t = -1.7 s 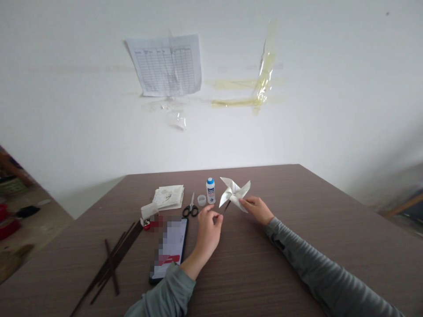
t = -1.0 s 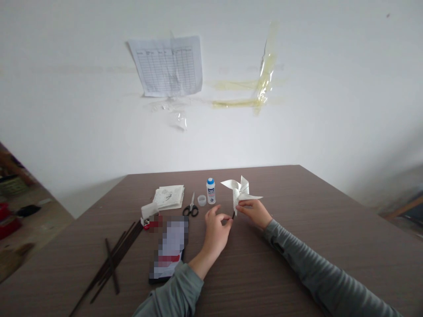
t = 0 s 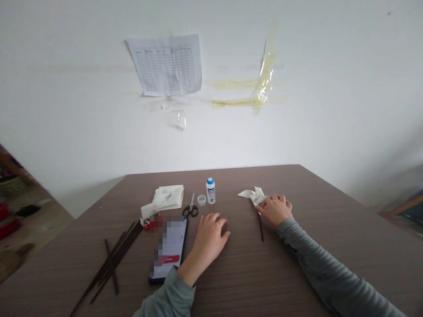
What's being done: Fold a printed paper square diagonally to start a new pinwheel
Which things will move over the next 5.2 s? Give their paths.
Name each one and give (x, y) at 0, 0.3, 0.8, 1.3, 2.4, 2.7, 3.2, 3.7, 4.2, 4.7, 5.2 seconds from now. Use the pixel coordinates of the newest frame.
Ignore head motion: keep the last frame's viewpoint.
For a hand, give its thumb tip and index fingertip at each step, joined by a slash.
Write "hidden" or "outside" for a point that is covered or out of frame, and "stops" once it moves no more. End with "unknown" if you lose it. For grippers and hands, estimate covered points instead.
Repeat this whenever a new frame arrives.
white paper pinwheel on a stick: (256, 198) (258, 198) (276, 194) (278, 190) (285, 191) stops
left hand: (224, 232)/(229, 224) (225, 237)/(230, 226) (225, 237)/(227, 224) (225, 238)/(228, 224) (225, 237)/(229, 225) (222, 235)/(226, 222) (181, 202)/(183, 199) (178, 204)/(179, 205) (176, 203)/(180, 204) stops
right hand: (256, 206)/(259, 211) (257, 211)/(257, 209) (275, 202)/(273, 202) (288, 198)/(282, 200) (237, 224)/(228, 214) (236, 225)/(228, 214) (236, 225)/(230, 213) stops

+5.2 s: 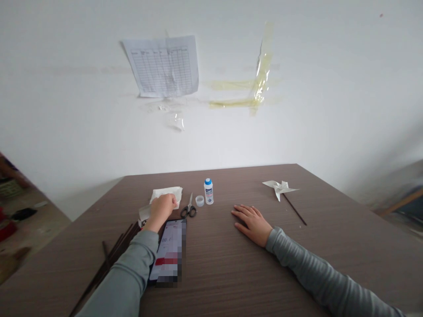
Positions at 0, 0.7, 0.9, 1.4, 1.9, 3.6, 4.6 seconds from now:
stack of printed paper squares: (167, 196) (169, 197) (175, 197) (176, 201) (176, 200) hidden (172, 200)
left hand: (173, 203)/(175, 206) (172, 198)/(175, 203) (176, 196)/(181, 201) (179, 197)/(185, 201) (188, 216)/(191, 205) unknown

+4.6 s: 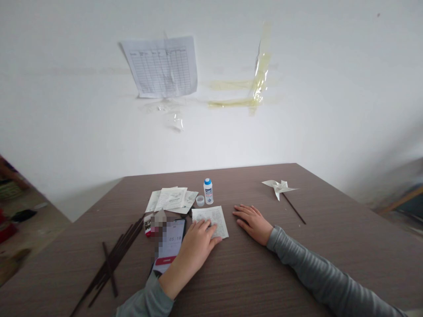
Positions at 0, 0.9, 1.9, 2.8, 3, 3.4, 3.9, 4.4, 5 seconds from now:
printed paper square: (211, 222) (225, 228) (227, 228) (225, 230) (226, 229) (227, 230) (226, 223) stops
left hand: (213, 235)/(217, 226) (221, 237)/(223, 222) (221, 239)/(224, 222) (214, 238)/(223, 229) (218, 245)/(224, 229) (218, 243)/(223, 230) (216, 234)/(218, 236) (209, 227)/(216, 226) (213, 230)/(218, 232)
right hand: (237, 221)/(229, 215) (232, 234)/(221, 220) (236, 235)/(224, 217) (236, 234)/(229, 232) (236, 242)/(229, 230) (237, 239)/(230, 230) (236, 226)/(237, 233) (236, 220)/(240, 230) (236, 222)/(234, 223)

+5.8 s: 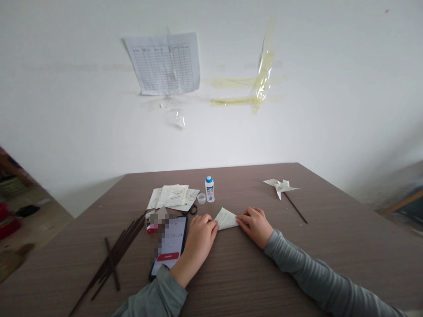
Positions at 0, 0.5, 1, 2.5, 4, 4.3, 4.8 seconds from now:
left hand: (215, 224)/(218, 231) (215, 225)/(222, 229) (219, 223)/(221, 229) (221, 227)/(226, 218) (225, 227)/(228, 219) (219, 228)/(225, 217) (206, 233)/(217, 222)
right hand: (237, 219)/(233, 221) (237, 220)/(234, 221) (238, 220)/(234, 222) (242, 225)/(243, 212) (231, 227)/(229, 219) stops

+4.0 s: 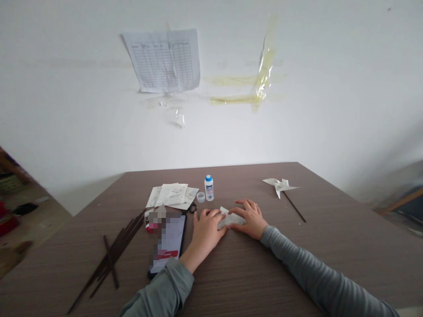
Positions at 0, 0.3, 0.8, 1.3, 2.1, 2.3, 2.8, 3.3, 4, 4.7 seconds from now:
left hand: (224, 225)/(227, 218) (219, 226)/(225, 216) (206, 231)/(217, 221) (200, 234)/(209, 215) (219, 225)/(223, 215) (219, 226)/(223, 215) (220, 226)/(222, 215) (219, 227)/(220, 215) (223, 226)/(223, 218) (217, 228)/(223, 215)
right hand: (231, 226)/(228, 217) (233, 225)/(227, 217) (230, 226)/(227, 216) (232, 226)/(229, 216) (231, 227)/(227, 217) (229, 227)/(227, 217) (239, 226)/(235, 212) (253, 224)/(245, 211) (233, 225)/(232, 217) (236, 226)/(234, 215)

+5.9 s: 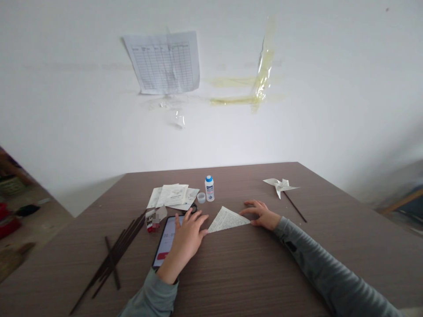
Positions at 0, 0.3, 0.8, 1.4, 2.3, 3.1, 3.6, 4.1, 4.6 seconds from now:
printed paper square: (226, 220) (225, 217) (225, 217) (225, 217) (230, 234) (225, 215) (225, 215) (227, 218) (228, 225)
left hand: (200, 228)/(209, 217) (201, 223)/(211, 217) (205, 225)/(212, 222) (204, 225)/(210, 221) (205, 221)/(211, 217) (206, 222)/(212, 217) (205, 223)/(212, 222) (206, 219)/(212, 225) (208, 230)/(212, 227)
right hand: (250, 225)/(237, 216) (244, 222)/(234, 214) (238, 222)/(233, 216) (239, 222)/(234, 217) (242, 220)/(239, 220) (241, 213)/(240, 217) (241, 214)/(239, 219) (241, 218)/(240, 224) (243, 223)/(238, 223)

